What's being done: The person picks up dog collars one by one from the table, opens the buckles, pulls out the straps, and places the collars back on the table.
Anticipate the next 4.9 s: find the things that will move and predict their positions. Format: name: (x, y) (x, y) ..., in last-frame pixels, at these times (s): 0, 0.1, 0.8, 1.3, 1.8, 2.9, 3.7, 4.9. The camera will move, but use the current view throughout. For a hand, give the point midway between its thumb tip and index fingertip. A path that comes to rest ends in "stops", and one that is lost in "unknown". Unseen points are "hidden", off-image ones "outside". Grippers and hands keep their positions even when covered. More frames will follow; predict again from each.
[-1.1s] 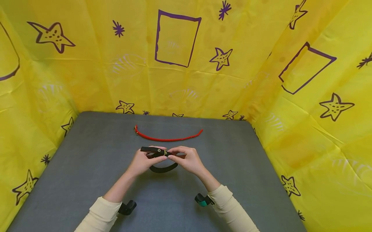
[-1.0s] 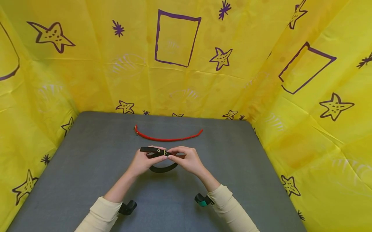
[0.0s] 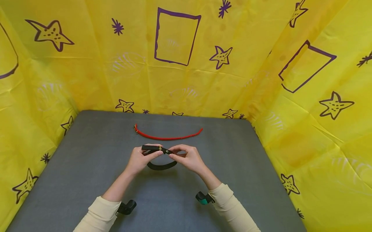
black dog collar: (162, 168) (161, 167) (161, 167) (161, 168) (161, 169) (161, 169) (161, 168) (165, 158)
left hand: (159, 151) (159, 151) (159, 151) (158, 151) (160, 153) (152, 149) (138, 145) (128, 146)
right hand: (167, 155) (166, 154) (164, 154) (165, 155) (164, 155) (171, 154) (186, 147) (201, 146)

